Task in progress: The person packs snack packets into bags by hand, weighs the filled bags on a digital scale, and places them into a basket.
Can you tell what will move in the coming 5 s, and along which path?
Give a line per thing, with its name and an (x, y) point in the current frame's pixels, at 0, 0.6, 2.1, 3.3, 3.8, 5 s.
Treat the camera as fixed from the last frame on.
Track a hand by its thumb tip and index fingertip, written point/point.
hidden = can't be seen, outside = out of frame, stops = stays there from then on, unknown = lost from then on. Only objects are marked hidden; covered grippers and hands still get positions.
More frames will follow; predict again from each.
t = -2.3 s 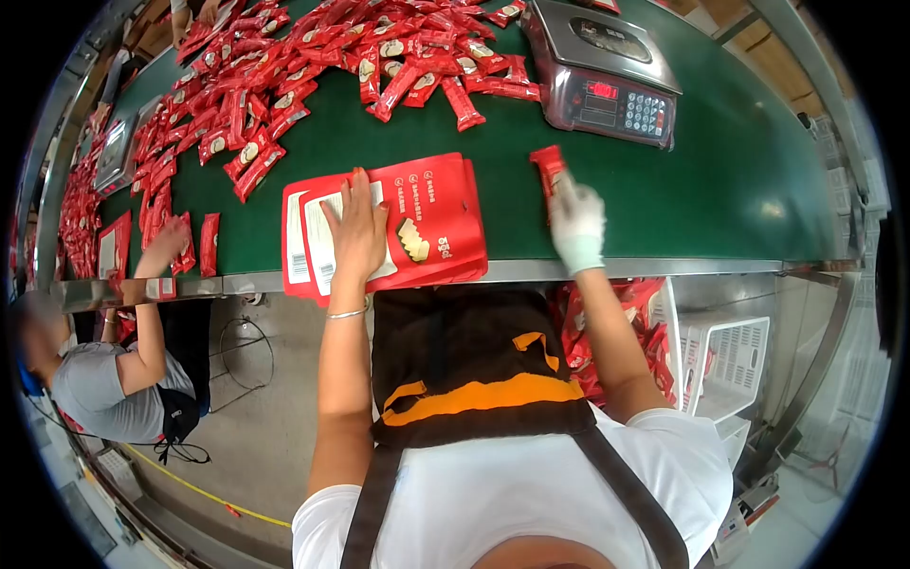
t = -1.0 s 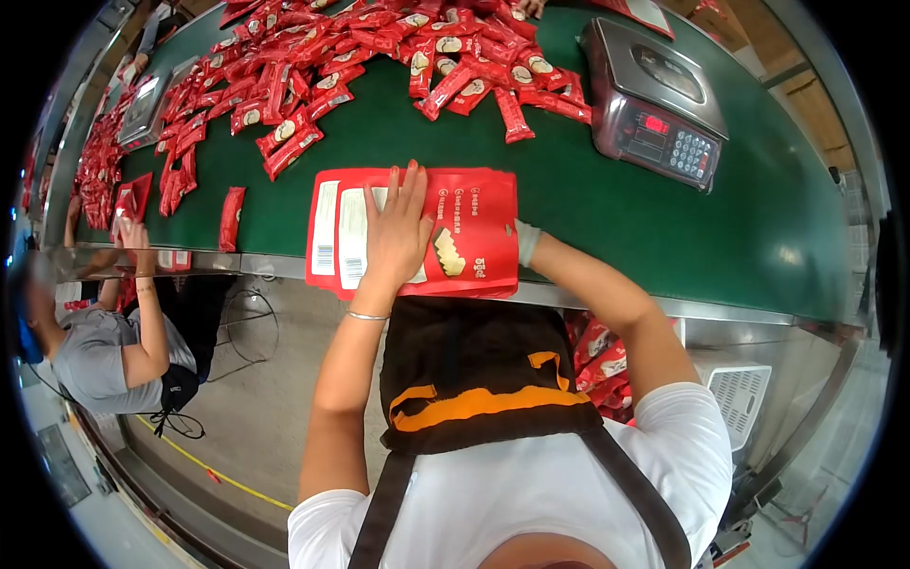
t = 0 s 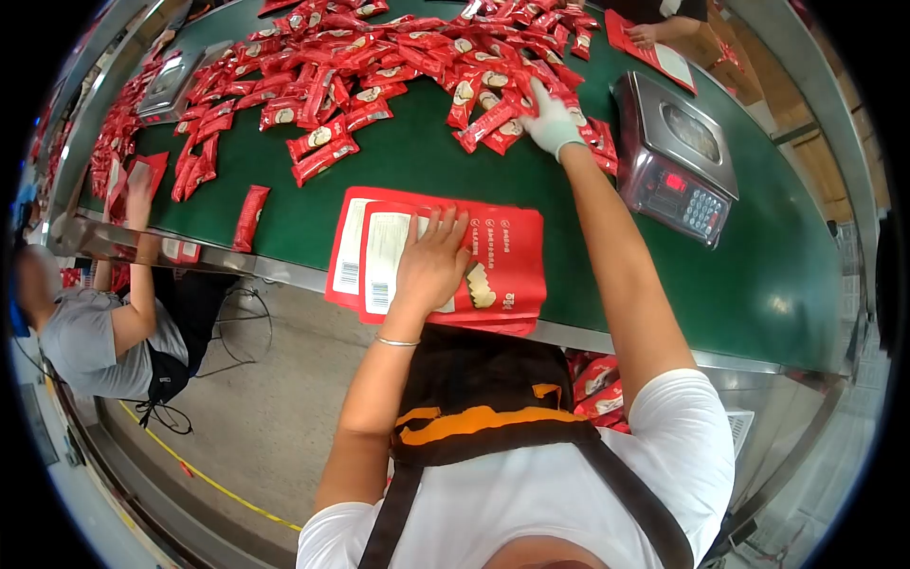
pair of red snack packets: (529, 97) (589, 237) hidden hidden hidden hidden
red snack packets: hidden (567, 135) (567, 135) (562, 122) (553, 267) hidden
left hand: (463, 244)/(461, 209) (465, 244)/(461, 210) (465, 249)/(465, 208) (463, 251)/(456, 210) (462, 247)/(452, 207) (495, 195)/(489, 190)
right hand: (524, 113)/(534, 76) (619, 244)/(626, 220) (528, 268)/(518, 243) (549, 131)/(556, 125) (555, 274)/(545, 258) (529, 248)/(522, 225)

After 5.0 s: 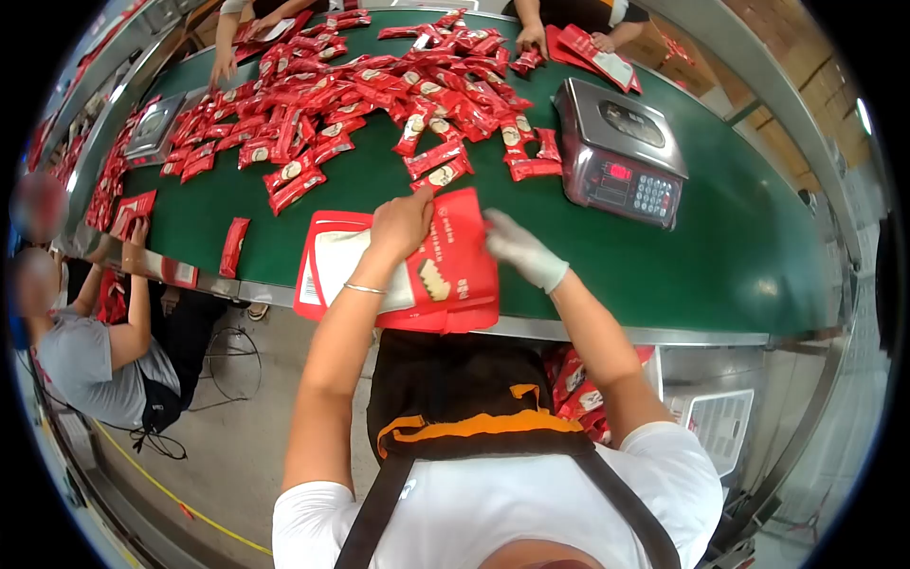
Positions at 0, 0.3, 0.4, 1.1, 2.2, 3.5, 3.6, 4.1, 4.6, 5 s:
red snack bag: (405, 260) (481, 182) (610, 126) (644, 141) (701, 399) hidden hidden hidden hidden hidden
pair of red snack packets: (438, 165) (438, 165) (438, 165) (438, 165) (438, 165) (438, 165) (438, 165) (420, 148) (463, 186) (459, 254)
left hand: (438, 197)/(432, 194) (456, 230)/(456, 206) (457, 318)/(452, 276) (460, 316)/(453, 268) (462, 310)/(458, 267) (433, 298)/(438, 270) (430, 296)/(436, 269) (438, 263)/(420, 249) (433, 267)/(422, 264) (426, 258)/(422, 258)
right hand: (474, 239)/(468, 222) (565, 165)/(562, 155) (634, 142)/(636, 140) (640, 257)/(632, 255) (729, 403)/(731, 389) (560, 256)/(563, 234) (482, 206)/(478, 178) (440, 153)/(420, 131) (481, 207)/(467, 169) (474, 272)/(469, 234)

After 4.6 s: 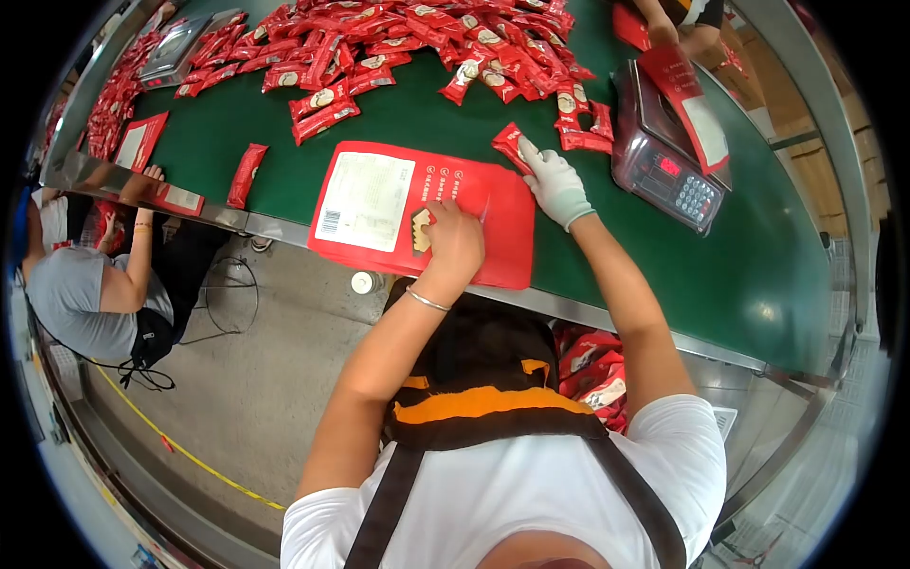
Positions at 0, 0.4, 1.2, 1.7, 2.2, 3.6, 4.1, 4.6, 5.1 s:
red snack bag: (412, 212) (412, 211) (444, 193) (466, 225) (435, 216) stops
pair of red snack packets: (518, 149) (507, 220) hidden hidden hidden hidden hidden hidden hidden
pair of red snack packets: (590, 135) (590, 135) (590, 135) (590, 135) (590, 135) (536, 161) (539, 250) (535, 229) hidden
left hand: (466, 227)/(455, 222) (464, 218)/(459, 217) (511, 249)/(507, 246) (470, 174)/(471, 172) (426, 185)/(424, 147) (439, 177)/(428, 145) stops
right hand: (528, 175)/(522, 132) (515, 243)/(515, 202) (500, 227)/(494, 217) (482, 235)/(475, 228) (468, 241)/(461, 238) (557, 181)/(542, 150) (551, 253)/(544, 223) (539, 232)/(524, 212) (511, 217)/(500, 187)

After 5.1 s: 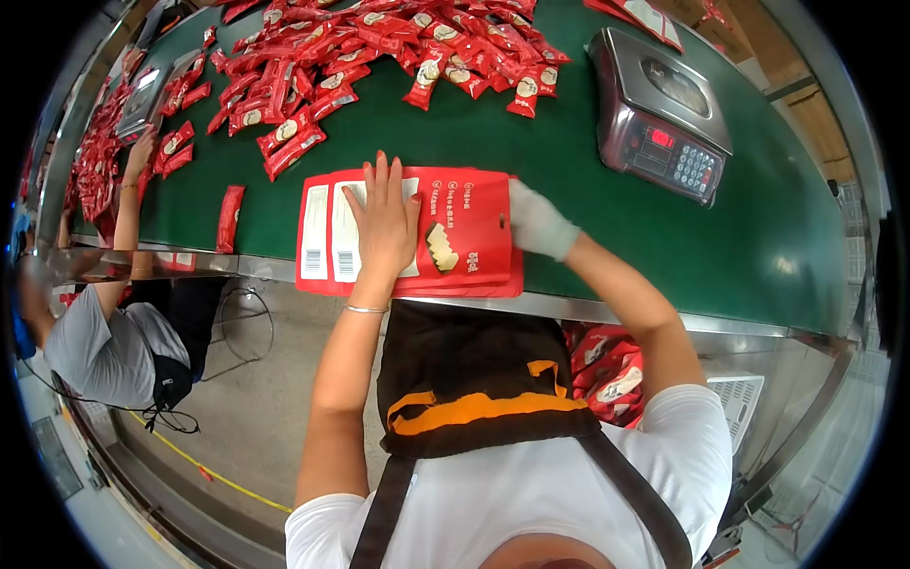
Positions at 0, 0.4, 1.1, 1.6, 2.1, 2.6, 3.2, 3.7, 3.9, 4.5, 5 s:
red snack bag: (421, 228) (420, 229) (418, 231) (420, 230) (422, 230) (416, 226) (412, 233) (414, 226) (412, 226) (408, 220) (406, 204)
pair of red snack packets: (530, 90) (530, 90) (556, 157) (561, 134) (529, 250) hidden hidden hidden hidden hidden hidden
red snack packet: (427, 78) (427, 78) (427, 78) (427, 78) (427, 78) (427, 78) (413, 99) hidden hidden hidden hidden
right hand: (493, 222)/(476, 192) (504, 212)/(495, 207) (567, 197)/(576, 165) (566, 151)/(566, 120) (531, 261)/(526, 223) (466, 233)/(439, 214) (436, 96)/(428, 74) (484, 217)/(480, 205) (469, 228)/(451, 209) (452, 224)/(438, 203) (470, 204)/(467, 174)

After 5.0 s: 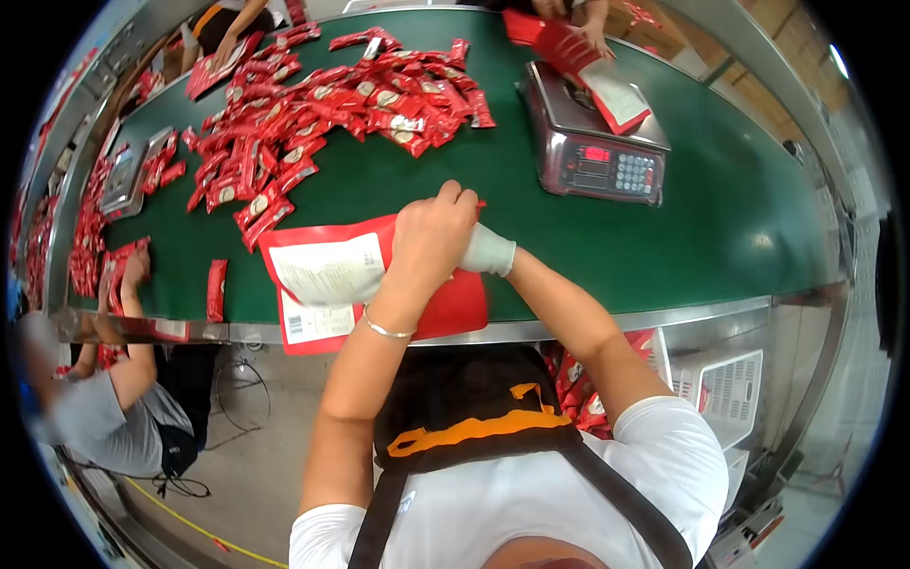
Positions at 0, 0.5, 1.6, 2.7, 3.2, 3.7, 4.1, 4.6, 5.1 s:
red snack bag: (367, 259) (667, 148) (622, 121) (627, 429) (606, 391) (599, 406) (599, 406) (599, 406) hidden
white basket of filled bags: (597, 381) (597, 381) (597, 381) (597, 381) (597, 381) (597, 381) (595, 398) stops
left hand: (463, 214)/(462, 206) (457, 308)/(448, 273) unknown
right hand: (423, 252)/(417, 225) (685, 184)/(690, 171) (628, 232)/(608, 230) (633, 417)/(631, 416) (618, 398)/(614, 408) (640, 444)/(638, 448) (591, 479)/(601, 487) (573, 493)/(578, 500) (566, 486)/(568, 490)

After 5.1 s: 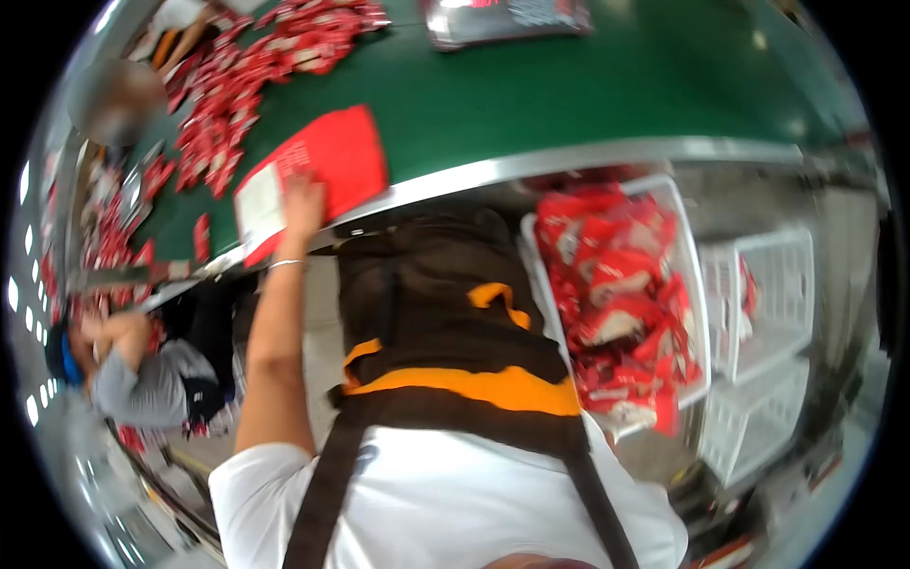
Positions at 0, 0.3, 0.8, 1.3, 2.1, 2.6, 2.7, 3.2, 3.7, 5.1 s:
stack of empty red bags: (309, 181) (309, 181) (321, 183) (329, 191) stops
white basket of filled bags: (619, 299) (613, 260) stops
heap of red snack packets: (306, 40) (306, 40) (306, 40) (296, 50) (353, 30) (373, 47) (366, 43) (378, 45) (380, 53) (380, 53)
red snack packet: (202, 236) (202, 236) (202, 236) (202, 236) (202, 236) (220, 207) (241, 155) hidden hidden hidden
red snack packets: hidden hidden hidden hidden hidden hidden hidden (432, 75) (460, 96) (404, 101)
left hand: (320, 184)/(311, 169) (350, 188)/(341, 163) (266, 196)/(241, 191) (234, 88)/(227, 94) (348, 70)/(336, 47) (222, 203)/(209, 200) (241, 154)/(230, 148) (382, 75)/(379, 73) (330, 182)/(322, 154) (344, 183)/(343, 171)
right hand: (591, 406)/(595, 411) (551, 318)/(554, 318) (374, 71)/(377, 69) (368, 17)/(385, 8) (408, 60)/(412, 41) (441, 62)/(454, 51) (425, 55)/(442, 40) (438, 48)/(440, 43) (454, 92)/(491, 59) (410, 107)/(411, 80)

